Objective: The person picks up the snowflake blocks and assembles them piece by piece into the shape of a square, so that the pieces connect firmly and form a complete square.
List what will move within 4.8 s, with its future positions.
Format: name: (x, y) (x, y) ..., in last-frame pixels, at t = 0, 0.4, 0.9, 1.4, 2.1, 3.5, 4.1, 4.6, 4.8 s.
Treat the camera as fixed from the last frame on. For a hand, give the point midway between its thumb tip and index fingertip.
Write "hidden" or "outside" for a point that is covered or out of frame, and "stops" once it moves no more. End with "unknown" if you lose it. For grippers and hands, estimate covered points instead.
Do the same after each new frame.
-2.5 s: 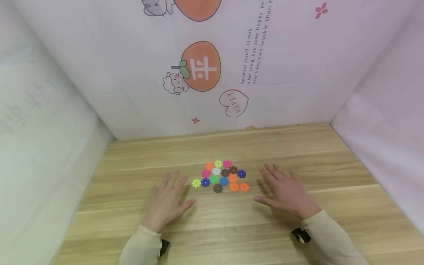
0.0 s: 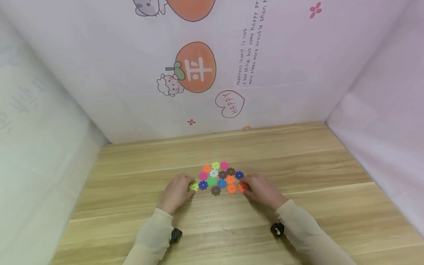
yellow snowflake block: (194, 187) (194, 188) (199, 187) (202, 186) (205, 187) (211, 188) stops
orange snowflake block: (243, 188) (245, 188) (247, 188) (246, 184) (237, 185) (221, 186) (220, 185) stops
left hand: (199, 188) (199, 189) (202, 189) (205, 185) (210, 186) (216, 187) stops
right hand: (246, 189) (246, 189) (249, 190) (249, 187) (240, 186) (225, 188) stops

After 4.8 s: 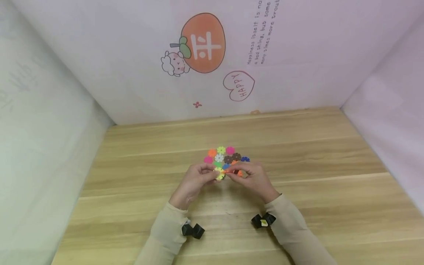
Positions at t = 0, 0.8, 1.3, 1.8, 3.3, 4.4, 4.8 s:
right hand: (231, 174) (236, 170) (242, 172) (241, 174) (245, 173) (239, 171) (239, 173)

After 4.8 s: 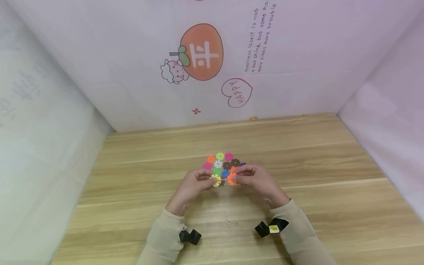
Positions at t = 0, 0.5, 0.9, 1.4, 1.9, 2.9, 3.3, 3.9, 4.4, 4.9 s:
yellow snowflake block: (216, 180) (216, 181) (215, 186) (213, 196) (212, 199) (210, 196) (210, 196) (211, 197) (212, 198) (213, 200)
orange snowflake block: (223, 180) (223, 180) (223, 184) (219, 192) (218, 194) (212, 188) (213, 188) (213, 189) stops
orange snowflake block: (232, 179) (230, 180) (230, 182) (227, 188) (225, 190) (216, 180) (216, 180) (217, 181) (217, 182) (220, 183)
left hand: (221, 180) (221, 181) (222, 181) (226, 186) (227, 187) (219, 180) (219, 180) (220, 181) (221, 182) (223, 183)
right hand: (237, 177) (235, 179) (234, 180) (230, 185) (228, 184) (250, 164) (248, 165) (248, 166) (249, 171) (248, 171)

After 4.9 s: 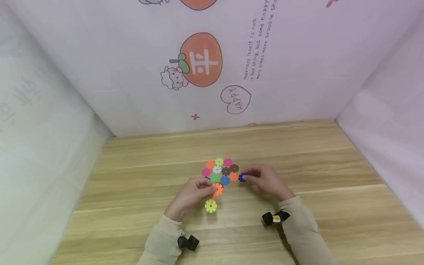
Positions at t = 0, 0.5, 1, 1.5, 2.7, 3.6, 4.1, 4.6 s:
yellow snowflake block: (211, 206) (214, 209) (214, 211) (213, 213) (209, 217) (207, 207) (201, 202) (203, 207)
orange snowflake block: (213, 197) (217, 201) (218, 202) (218, 204) (213, 208) (209, 197) (202, 193) (203, 198)
orange snowflake block: (218, 189) (221, 192) (223, 195) (223, 197) (219, 201) (211, 188) (204, 185) (205, 189)
dark blue snowflake block: (242, 177) (232, 183) (230, 185) (227, 187) (222, 192) (212, 178) (204, 175) (205, 180)
left hand: (221, 189) (225, 192) (225, 194) (226, 195) (225, 195) (215, 184) (207, 181) (208, 185)
right hand: (246, 177) (236, 182) (234, 186) (231, 187) (226, 191) (224, 183) (222, 188) (220, 189)

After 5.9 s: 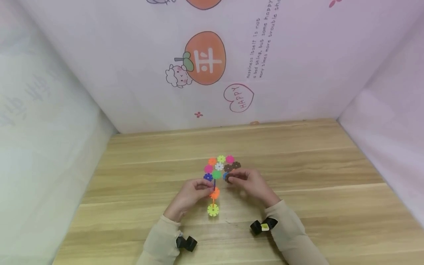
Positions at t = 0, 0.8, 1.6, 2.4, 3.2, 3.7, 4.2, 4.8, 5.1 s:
yellow snowflake block: (213, 210) (214, 213) (212, 214) (212, 217) (212, 218) (213, 219) (218, 220) stops
orange snowflake block: (213, 202) (215, 204) (215, 206) (215, 209) (215, 210) (214, 212) (218, 214) (215, 212) (215, 211)
orange snowflake block: (215, 193) (218, 195) (218, 198) (219, 202) (220, 203) (216, 204) (216, 205) (213, 204) (213, 203)
dark blue snowflake block: (215, 185) (218, 187) (219, 189) (220, 193) (221, 195) (217, 197) (216, 197) (213, 196) (213, 196)
brown snowflake block: (227, 177) (225, 179) (224, 181) (223, 185) (224, 186) (219, 189) (217, 188) (213, 188) (213, 188)
left hand: (218, 189) (221, 192) (222, 194) (223, 198) (224, 198) (222, 190) (220, 189) (217, 189) (216, 188)
right hand: (232, 179) (229, 179) (226, 178) (226, 183) (228, 184) (222, 185) (220, 184) (245, 169) (244, 171)

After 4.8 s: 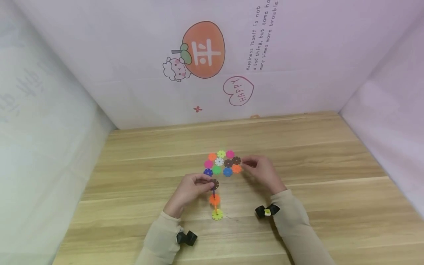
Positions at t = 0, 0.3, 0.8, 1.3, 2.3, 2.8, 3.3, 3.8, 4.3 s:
orange snowflake block: (237, 169) (237, 169) (236, 168) (238, 169) (227, 181) (225, 184) (223, 185) stops
right hand: (246, 164) (244, 166) (240, 169) (241, 171) (230, 184) (228, 186) stops

